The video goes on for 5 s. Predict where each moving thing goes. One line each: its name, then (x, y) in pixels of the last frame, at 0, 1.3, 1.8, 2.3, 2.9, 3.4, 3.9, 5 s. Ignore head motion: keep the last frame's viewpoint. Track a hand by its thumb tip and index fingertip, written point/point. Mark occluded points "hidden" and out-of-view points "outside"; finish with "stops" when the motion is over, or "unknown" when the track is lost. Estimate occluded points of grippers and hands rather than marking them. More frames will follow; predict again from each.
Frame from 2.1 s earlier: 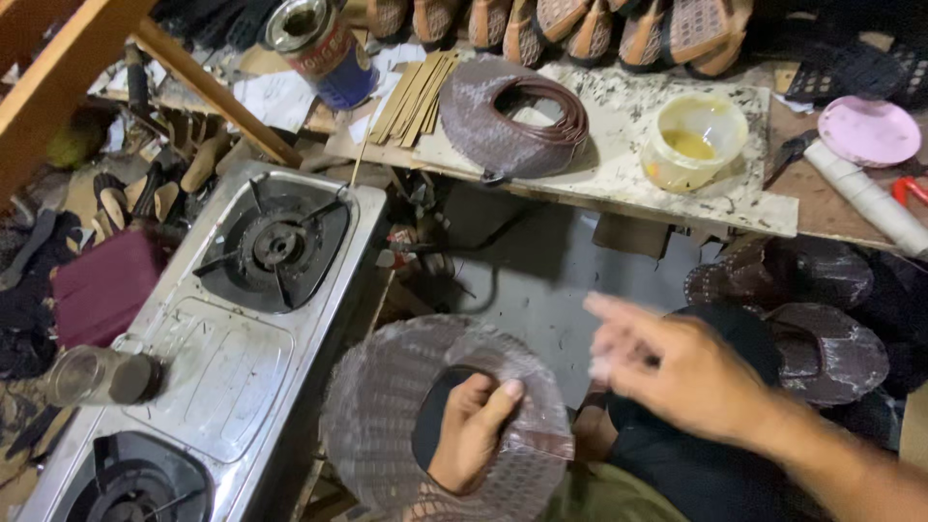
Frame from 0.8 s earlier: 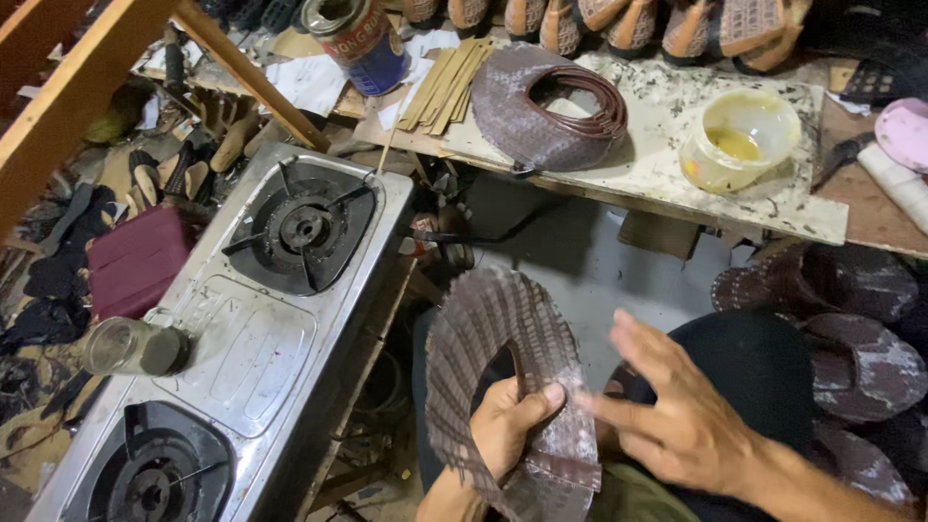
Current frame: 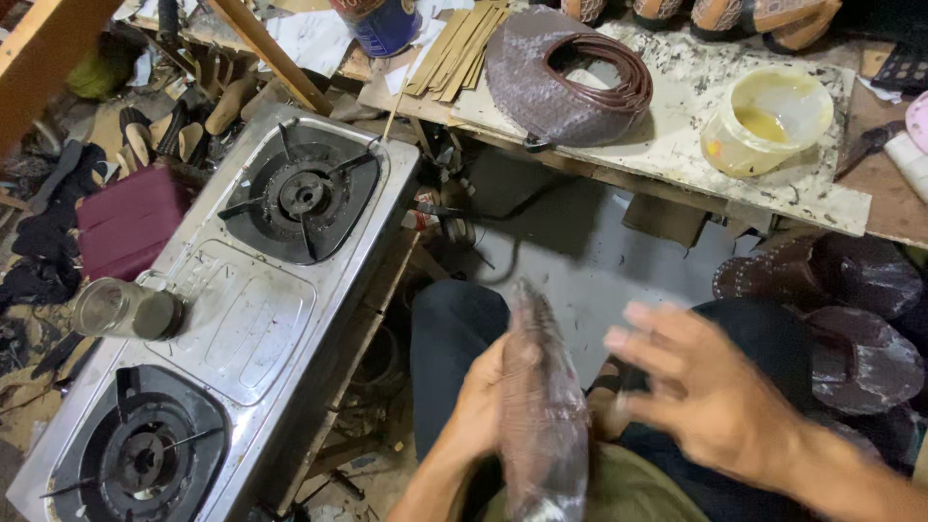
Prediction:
brown perforated shoe upper: (542, 413) (503, 428) (541, 437) (504, 409) (410, 367) (517, 395) (540, 433) (519, 425)
left hand: (534, 355)/(549, 351) (561, 363)/(579, 366) (561, 373)/(572, 357) (481, 349)/(465, 300) (434, 335)/(448, 338) (533, 343)/(570, 346) (557, 374)/(580, 354) (541, 357)/(552, 352)
right hand: (654, 397)/(623, 391) (639, 415)/(597, 392) (633, 410)/(600, 412) (746, 239)/(741, 205) (769, 91)/(777, 114) (663, 407)/(641, 360) (659, 399)/(626, 393) (623, 429)/(606, 380)

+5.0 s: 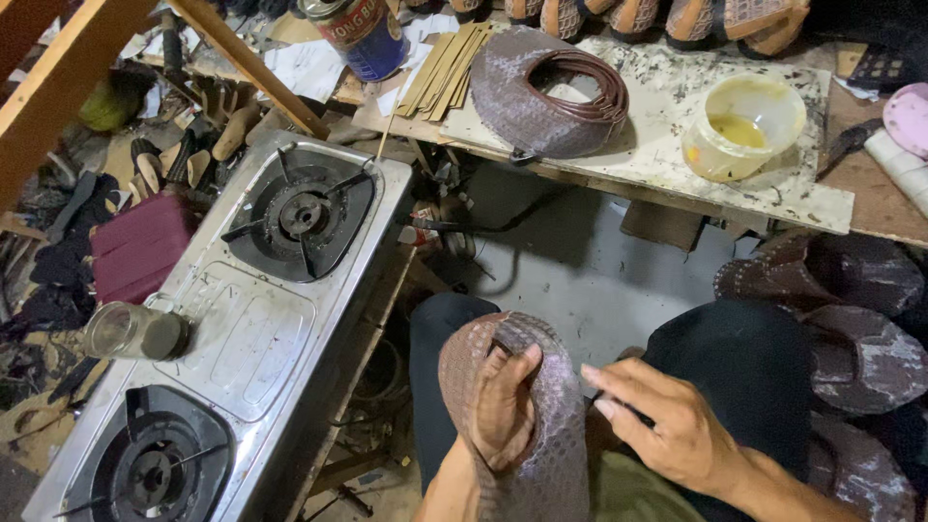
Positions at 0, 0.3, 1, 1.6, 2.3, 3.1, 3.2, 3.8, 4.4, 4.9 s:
brown perforated shoe upper: (515, 409) (524, 422) (507, 410) (510, 416) (433, 408) (505, 392) (510, 395) (494, 403) (501, 413) (473, 417)
left hand: (531, 350)/(542, 345) (544, 366)/(550, 353) (524, 350)/(527, 332) (546, 379)/(558, 369) (477, 409)/(485, 386) (553, 374)/(576, 375) (562, 380)/(586, 379) (544, 375)/(570, 373) (549, 390)/(578, 377) (522, 419)/(543, 411)
right hand: (604, 409)/(588, 367) (616, 404)/(583, 367) (614, 393)/(582, 381) (594, 416)/(584, 327) (693, 189)/(718, 135) (624, 433)/(592, 410) (631, 411)/(595, 391) (619, 421)/(591, 416) (607, 419)/(589, 353) (684, 166)/(713, 113)

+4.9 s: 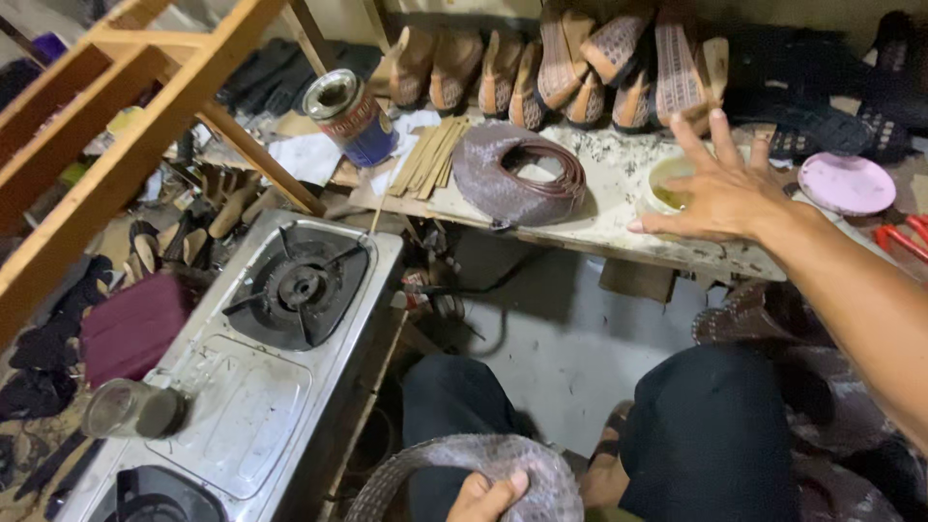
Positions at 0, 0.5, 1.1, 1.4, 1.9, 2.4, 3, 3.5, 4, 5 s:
brown perforated shoe upper: (467, 479) (462, 487) (497, 505) (485, 508) (486, 515) (464, 491) (455, 482) (481, 480) (475, 499) (471, 486)
left hand: (515, 477)/(534, 467) (517, 462)/(537, 460) (561, 486)/(583, 473) (545, 478)/(570, 472) (551, 487)/(571, 466) (514, 471)/(520, 451) (498, 458)/(507, 438) (538, 445)/(557, 428) (529, 449)/(546, 435) (478, 411)/(497, 403)
right hand: (631, 232)/(652, 187) (685, 267)/(679, 290) (620, 466)/(583, 451) (626, 471)/(591, 457) (609, 451)/(570, 438) (651, 261)/(654, 212) (679, 206)/(697, 213) (619, 455)/(580, 426) (622, 461)/(590, 448) (613, 477)/(603, 422)

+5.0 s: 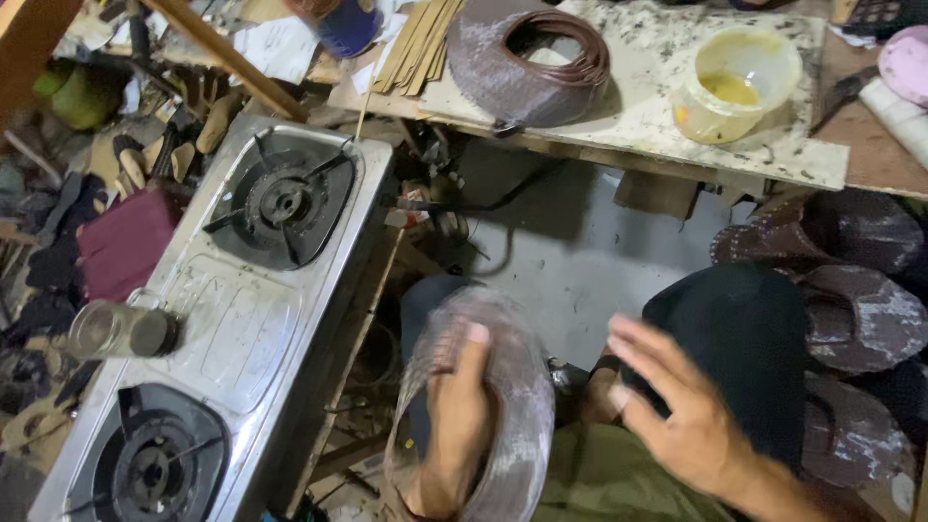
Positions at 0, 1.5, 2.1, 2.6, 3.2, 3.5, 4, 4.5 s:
brown perforated shoe upper: (471, 406) outside outside stops
brown perforated shoe upper: (853, 431) (853, 431) (853, 431) (853, 431) (884, 487) (865, 477) (861, 464) (888, 454)
left hand: (479, 333)/(501, 324) (546, 329)/(543, 305) (565, 301)/(571, 293) (535, 244)/(536, 223) (856, 461)/(804, 433) (840, 457)/(807, 415) (825, 417)/(805, 403) (868, 412)/(865, 376)
right hand: (621, 399)/(615, 344) outside outside outside outside outside outside/(917, 458) outside

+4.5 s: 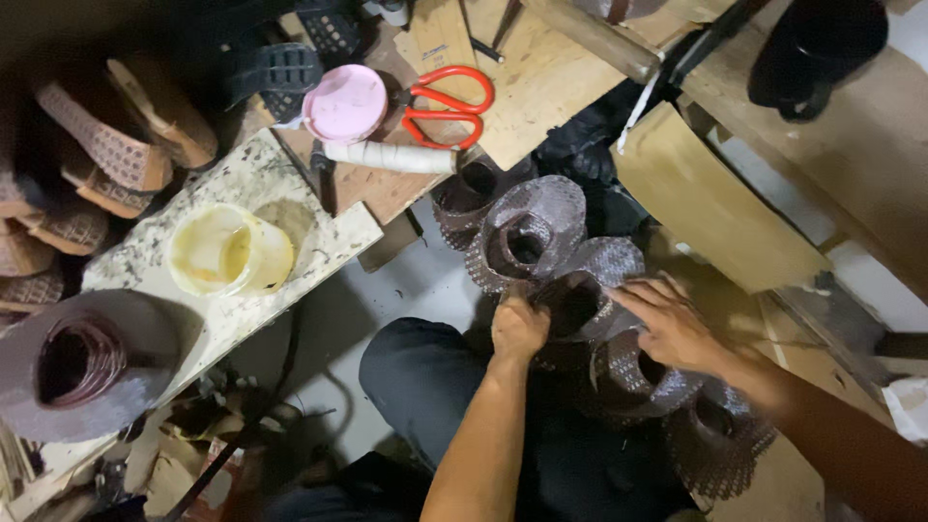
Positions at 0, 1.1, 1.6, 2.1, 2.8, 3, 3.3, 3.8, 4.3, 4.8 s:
brown perforated shoe upper: (84, 362) (56, 333) (339, 351) (372, 443) outside outside outside outside outside outside
brown perforated shoe upper: (583, 293) (548, 273) stops
left hand: (547, 285)/(529, 261) (164, 378)/(136, 365) (333, 487)/(324, 466) outside/(298, 507) outside outside outside outside outside/(246, 497) outside/(264, 500)
right hand: (630, 323)/(587, 273) (518, 304)/(499, 255) (387, 412)/(361, 301) (407, 391)/(348, 328) (405, 434)/(360, 400) (333, 430)/(292, 393) (200, 292)/(186, 222) (236, 218)/(264, 173) (325, 504)/(263, 510) (348, 482)/outside

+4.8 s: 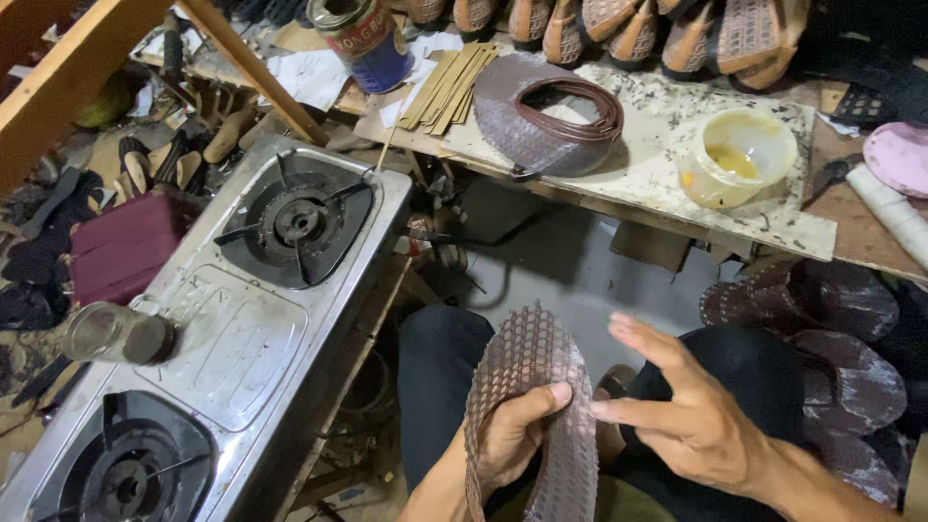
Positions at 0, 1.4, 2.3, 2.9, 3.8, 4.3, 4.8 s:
brown perforated shoe upper: (531, 413) (449, 381) (531, 395) (536, 389) (500, 399) (463, 393) (520, 392)
left hand: (564, 391)/(571, 356) (490, 398)/(496, 375) (573, 410)/(599, 406) (568, 378)/(586, 376) (519, 396)/(521, 384) (517, 383)/(531, 384) (573, 401)/(587, 401)
right hand: (636, 420)/(595, 406) (689, 214)/(726, 184) (641, 425)/(615, 395) (633, 425)/(611, 414) (680, 199)/(709, 152) (741, 236)/(730, 248) (642, 409)/(602, 377)

